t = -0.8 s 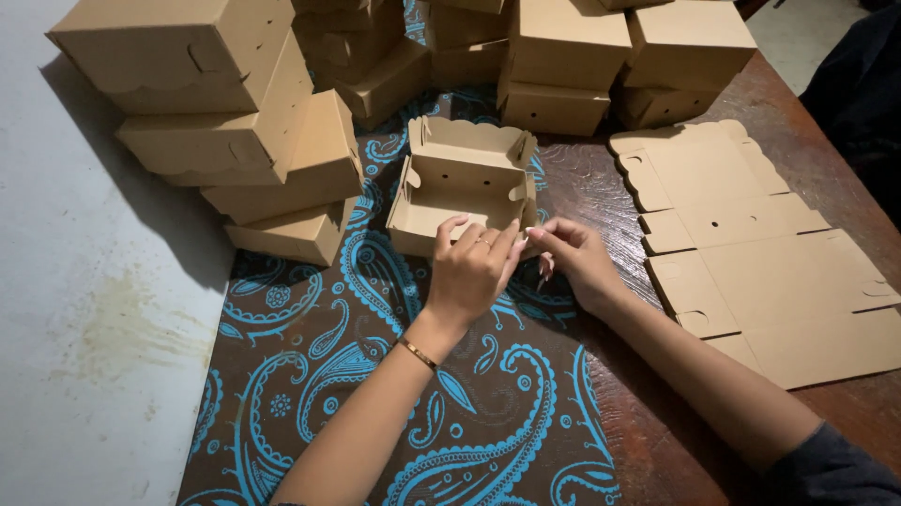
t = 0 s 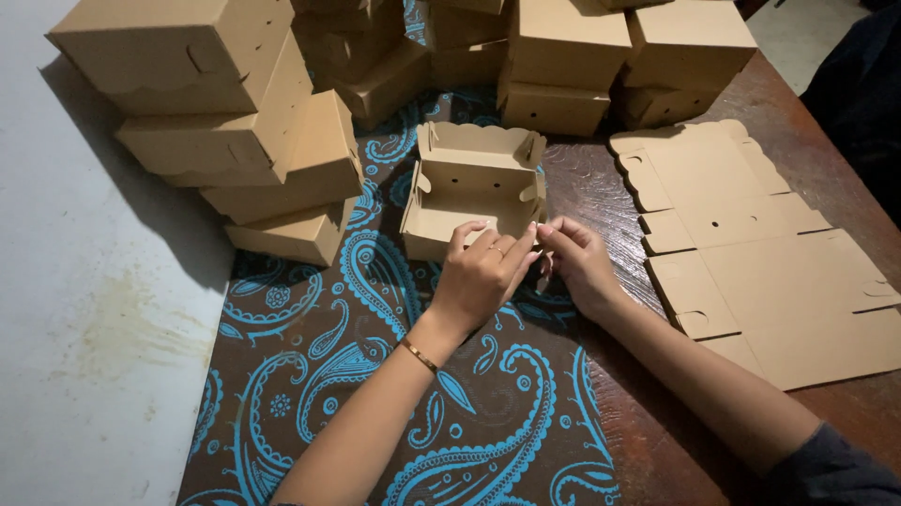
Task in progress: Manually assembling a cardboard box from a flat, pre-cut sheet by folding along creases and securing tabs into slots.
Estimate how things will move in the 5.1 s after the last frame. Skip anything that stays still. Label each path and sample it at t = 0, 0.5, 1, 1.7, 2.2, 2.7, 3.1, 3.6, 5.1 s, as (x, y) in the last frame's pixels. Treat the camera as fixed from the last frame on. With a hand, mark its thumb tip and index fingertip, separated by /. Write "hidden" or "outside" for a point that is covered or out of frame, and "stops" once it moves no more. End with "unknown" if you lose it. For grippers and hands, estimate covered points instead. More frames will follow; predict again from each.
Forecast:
brown cardboard box with scalloped lid: (473, 197) (477, 191) (515, 190) (509, 228) (515, 225) (532, 228) (510, 234) (515, 230) (487, 155)
left hand: (528, 251)/(534, 229) (540, 261)/(534, 234) (534, 261)/(528, 235) (466, 196)/(436, 177) (462, 204)/(440, 185) (446, 212)/(455, 176) (436, 209)/(452, 181) (463, 211)/(449, 162) (507, 248)/(501, 232)
right hand: (539, 230)/(539, 240) (541, 226)/(542, 232) (565, 223)/(575, 218) (580, 202)/(576, 201) (571, 203)/(565, 193) (589, 213)/(585, 203) (581, 222)/(567, 185) (595, 211)/(560, 182) (527, 233)/(528, 185)

